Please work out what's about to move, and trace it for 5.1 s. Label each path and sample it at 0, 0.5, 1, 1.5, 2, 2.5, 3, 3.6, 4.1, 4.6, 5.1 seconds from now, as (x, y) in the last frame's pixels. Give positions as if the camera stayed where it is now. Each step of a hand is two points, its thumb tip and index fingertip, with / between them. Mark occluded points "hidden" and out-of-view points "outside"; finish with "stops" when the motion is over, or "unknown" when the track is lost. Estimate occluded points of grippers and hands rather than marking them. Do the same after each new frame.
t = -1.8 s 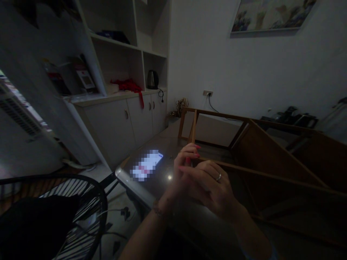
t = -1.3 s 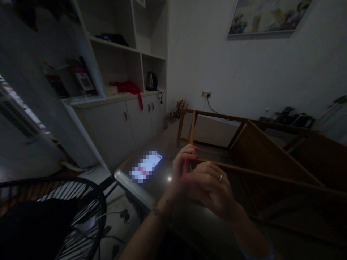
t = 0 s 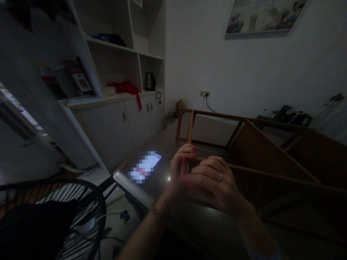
small metal hex key: (188, 168) (192, 183) (194, 179) (195, 176) (189, 167) stops
right hand: (189, 184)/(184, 180) (185, 184)/(187, 183) (186, 176)/(194, 174) (189, 173)/(192, 177) (187, 180)/(173, 181) (190, 185)/(179, 180) (188, 187)/(175, 181) (190, 185)/(185, 185) (190, 183)/(182, 182) (192, 187)/(181, 178) (184, 186)/(182, 181)

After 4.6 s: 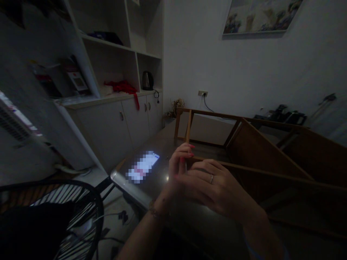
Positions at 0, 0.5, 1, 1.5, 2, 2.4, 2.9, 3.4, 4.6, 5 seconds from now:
left hand: (180, 159)/(191, 158) (180, 160)/(191, 158) (181, 161)/(191, 157) (180, 160)/(191, 158) (180, 160)/(191, 158) (180, 159)/(190, 157) (180, 159)/(191, 158) (180, 160)/(192, 158) (178, 156)/(182, 155) (178, 157)/(182, 155)
right hand: (190, 186)/(178, 177) (182, 185)/(180, 180) (182, 179)/(177, 178) (183, 180)/(179, 176) (185, 183)/(174, 174) (190, 183)/(179, 178) (185, 182)/(177, 175) (188, 186)/(177, 178) (178, 183)/(178, 181) (180, 184)/(175, 177)

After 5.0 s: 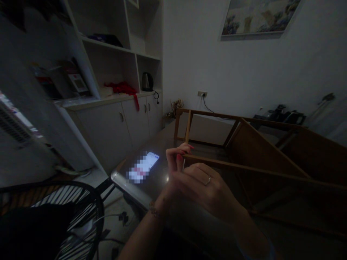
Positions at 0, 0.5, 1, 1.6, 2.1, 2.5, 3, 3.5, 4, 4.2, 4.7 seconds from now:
right hand: (180, 183)/(174, 176) (186, 182)/(179, 178) (180, 180)/(179, 181) (183, 179)/(171, 170) (178, 182)/(177, 184) (180, 180)/(178, 178) (183, 181)/(176, 177) (179, 182)/(180, 185) (182, 177)/(175, 164) (186, 175)/(181, 171) (181, 180)/(174, 178)

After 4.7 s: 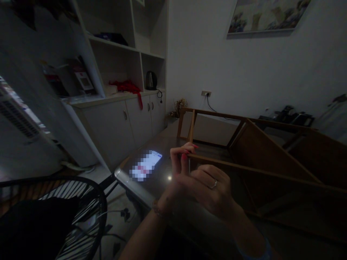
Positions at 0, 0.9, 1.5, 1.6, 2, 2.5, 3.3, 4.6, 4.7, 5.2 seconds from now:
right hand: (185, 179)/(178, 177) (186, 184)/(181, 179) (185, 183)/(184, 181) (183, 182)/(185, 181) (183, 178)/(183, 183) (185, 181)/(182, 180) (183, 180)/(185, 181) (186, 179)/(181, 179) stops

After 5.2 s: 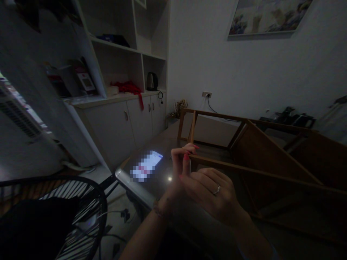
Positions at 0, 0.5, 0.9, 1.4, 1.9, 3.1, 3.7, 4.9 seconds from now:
right hand: (186, 182)/(182, 180) (191, 183)/(178, 176) (196, 187)/(181, 177) (193, 182)/(189, 184) (192, 183)/(185, 178) (196, 183)/(181, 176) (188, 188)/(178, 179) (179, 179)/(180, 180)

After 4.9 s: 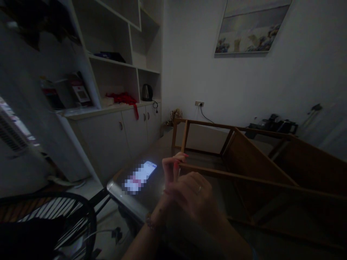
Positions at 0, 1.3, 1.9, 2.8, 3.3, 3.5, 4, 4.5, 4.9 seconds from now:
right hand: (169, 188)/(170, 189) (174, 186)/(172, 184) (175, 191)/(167, 185) (183, 191)/(175, 189) (177, 190)/(176, 193) (180, 191)/(175, 191) (175, 193)/(178, 190) (173, 189)/(173, 189) (175, 188)/(173, 190)

